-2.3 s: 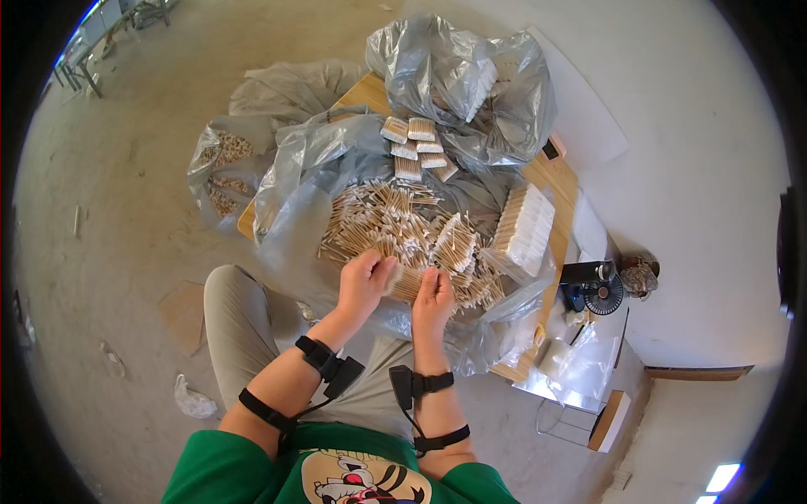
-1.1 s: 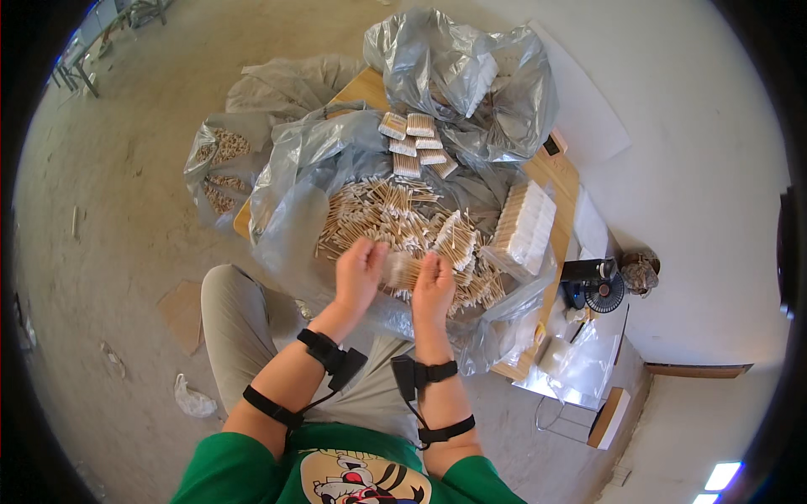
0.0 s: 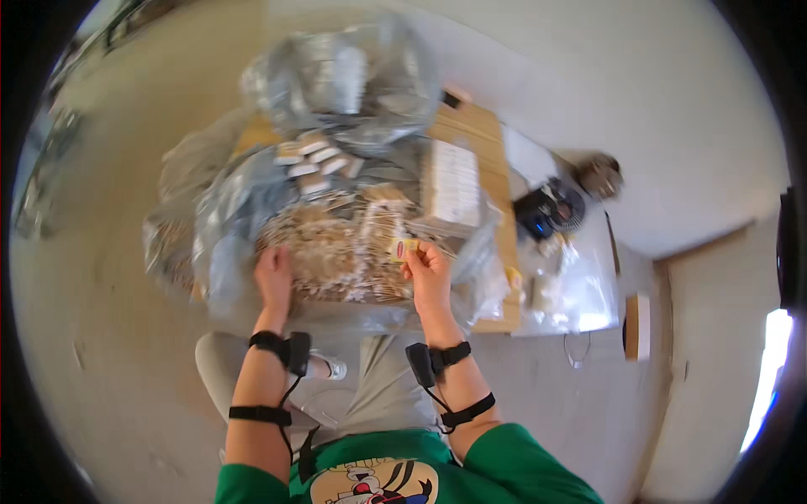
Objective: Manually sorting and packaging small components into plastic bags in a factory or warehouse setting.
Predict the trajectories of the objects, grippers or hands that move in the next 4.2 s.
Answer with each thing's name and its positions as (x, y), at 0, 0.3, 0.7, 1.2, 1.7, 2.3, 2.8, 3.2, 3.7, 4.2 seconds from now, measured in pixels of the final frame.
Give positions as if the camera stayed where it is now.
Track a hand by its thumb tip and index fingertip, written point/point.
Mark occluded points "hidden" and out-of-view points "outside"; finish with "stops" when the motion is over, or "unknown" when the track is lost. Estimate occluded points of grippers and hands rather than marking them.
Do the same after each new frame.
pack of cotton swabs: (334, 164) (334, 164) (334, 164) (334, 164) (334, 164) (334, 164) (334, 164) (348, 168) (350, 271) (349, 293)
small clear plastic bag: (308, 263) (301, 259) (297, 261) (327, 263) (493, 276) hidden hidden hidden hidden hidden
yellow paper label: (405, 249) (517, 288) (506, 272) (521, 278) (521, 278) hidden hidden hidden hidden hidden
left hand: (286, 244)/(281, 259) (278, 244)/(272, 256) (275, 244)/(269, 259) (303, 241)/(295, 253) (333, 268)/(325, 269) (298, 259)/(287, 236) (304, 260)/(290, 239) (305, 260)/(290, 239) (330, 270)/(335, 281) (351, 289)/(350, 294)
right hand: (411, 250)/(410, 249) (521, 288)/(522, 284) (513, 278)/(511, 268) (492, 290)/(500, 277) (481, 298)/(489, 289) (501, 276)/(504, 272) (358, 183)/(357, 172) (362, 177)/(361, 175) (369, 267)/(376, 249) (358, 296)/(352, 283)

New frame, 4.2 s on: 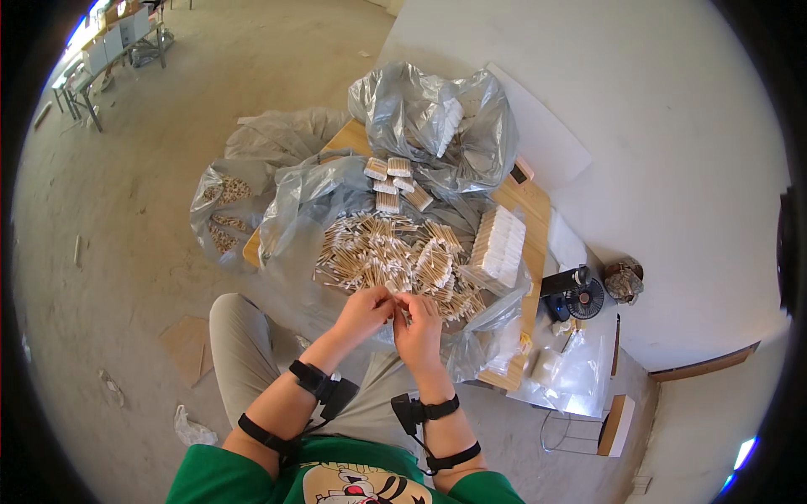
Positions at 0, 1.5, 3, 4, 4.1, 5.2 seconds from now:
pack of cotton swabs: (396, 302) (390, 287) (394, 304) (430, 259) (432, 255) hidden
small clear plastic bag: hidden (397, 298) (391, 303) (363, 261) (364, 261) (349, 258)
left hand: (394, 302)/(390, 306) (385, 293)/(378, 287) (387, 289)/(376, 292) (345, 246)/(338, 253) (346, 247)/(339, 254) (336, 243)/(331, 247)
right hand: (400, 309)/(401, 296) (423, 293)/(422, 284) (415, 289)/(409, 300) (447, 244)/(445, 254) (449, 241)/(447, 249) (521, 349)/(525, 349)

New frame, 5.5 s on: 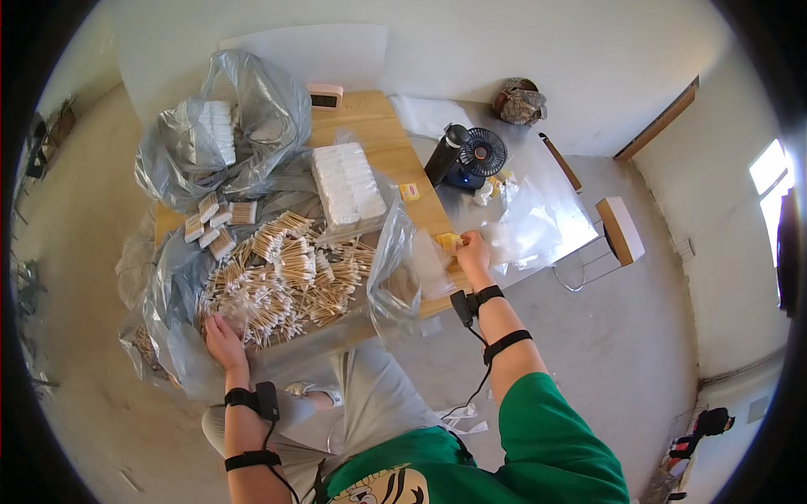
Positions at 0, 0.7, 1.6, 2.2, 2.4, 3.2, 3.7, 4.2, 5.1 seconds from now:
pack of cotton swabs: (243, 213) (243, 213) (243, 213) (249, 213) (251, 218) (270, 333) (284, 335) (266, 326) (270, 328)
small clear plastic bag: (237, 314) (348, 331) (376, 204) hidden hidden hidden hidden hidden hidden
left hand: (218, 315)/(218, 318) (331, 339)/(334, 334) (242, 321)/(227, 307) (246, 320)/(233, 307) (247, 318)/(232, 306) (258, 333)/(262, 343) (289, 335)/(292, 340) (284, 341)/(279, 344) (273, 330)/(266, 332)
right hand: (460, 241)/(467, 236) (365, 337)/(362, 314) (372, 237)/(371, 227) (260, 217)/(258, 200) (260, 220)/(261, 208) (290, 327)/(280, 330) (295, 339)/(280, 326) (298, 321)/(289, 308) (281, 310)/(280, 309)

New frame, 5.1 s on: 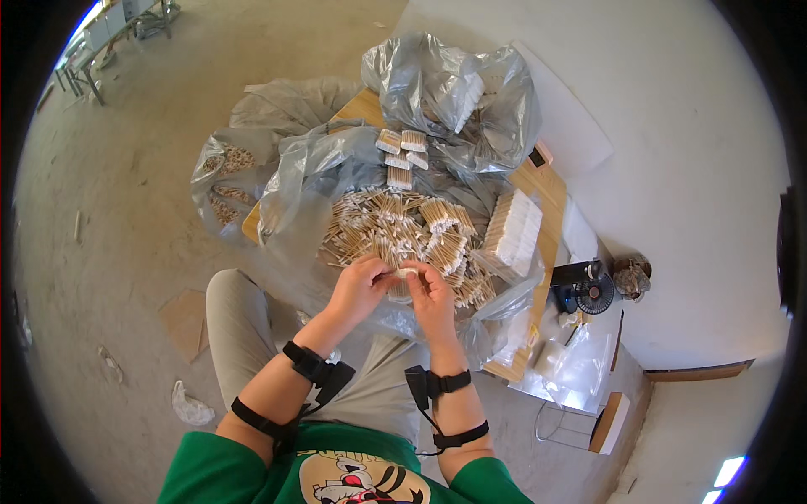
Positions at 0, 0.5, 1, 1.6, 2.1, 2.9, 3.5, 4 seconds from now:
small clear plastic bag: (400, 289) (389, 261) (390, 279) (387, 286) (391, 285) (407, 269) (387, 264) (385, 273)
yellow paper label: hidden hidden hidden hidden hidden hidden (460, 304) (528, 336)
left hand: (396, 278)/(388, 275) (375, 252)/(368, 253) (385, 258)/(377, 259) (386, 262)/(372, 275) (388, 261)/(375, 271) (389, 239)/(374, 248) (367, 240)/(352, 256) (371, 243)/(363, 262)
right hand: (418, 272)/(415, 270) (421, 268)/(417, 264) (419, 273)/(412, 276) (421, 277)/(417, 282) (426, 268)/(422, 278) (448, 257)/(424, 253) (463, 312)/(466, 308) (533, 341)/(532, 340)

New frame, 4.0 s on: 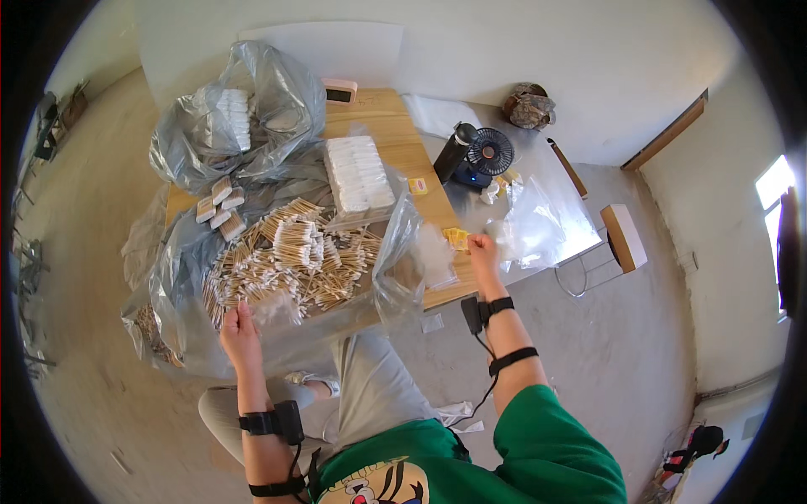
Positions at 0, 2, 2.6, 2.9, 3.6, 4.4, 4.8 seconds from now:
pack of cotton swabs: (233, 199) (239, 202) (272, 274) (278, 295) (282, 314) (269, 292) (266, 301)
small clear plastic bag: hidden hidden hidden hidden hidden (295, 296) (276, 306)
left hand: (240, 302)/(251, 319) (242, 295)/(227, 281) (254, 296)/(261, 301) (272, 304)/(281, 314) (287, 319)/(282, 326) (270, 312)/(261, 313) (269, 306)/(257, 306)
right hand: (467, 240)/(466, 239) (256, 223)/(250, 211) (285, 266)/(284, 263) (291, 280)/(289, 273) (293, 320)/(282, 308) (303, 288)/(295, 280) (285, 283)/(279, 277)

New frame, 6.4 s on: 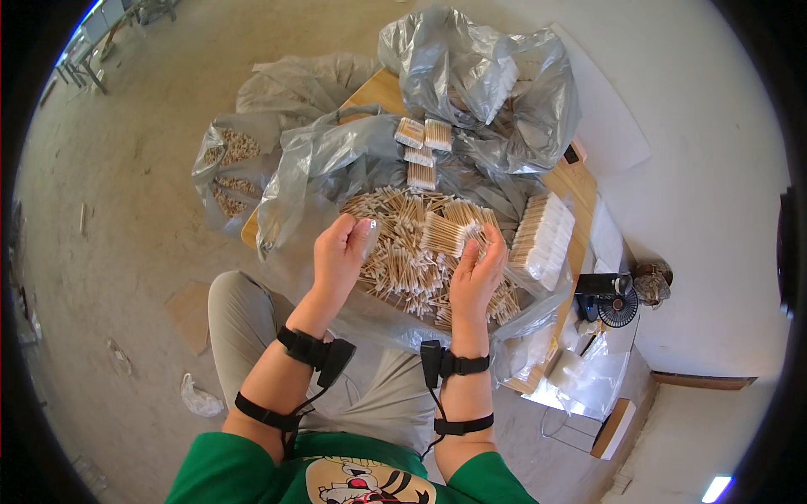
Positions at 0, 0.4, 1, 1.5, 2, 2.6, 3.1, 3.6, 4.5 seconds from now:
small clear plastic bag: (371, 236) (409, 265) (358, 230) (344, 221) (379, 257) (432, 310) (529, 343) (517, 332) (517, 332)
left hand: (368, 222)/(353, 237) (392, 236)/(383, 254) (353, 253)/(344, 255) (358, 244)/(355, 221) (342, 231)/(342, 222) (440, 323)/(432, 315) (393, 265)/(396, 242) (361, 249)/(360, 223) (370, 248)/(374, 224)
right hand: (476, 237)/(491, 228) (443, 264)/(408, 249) (509, 323)/(507, 323) (548, 359)/(555, 363) (539, 360)/(547, 360) (462, 331)/(470, 316) (546, 352)/(544, 353) (543, 344)/(552, 343) (528, 354)/(541, 354)

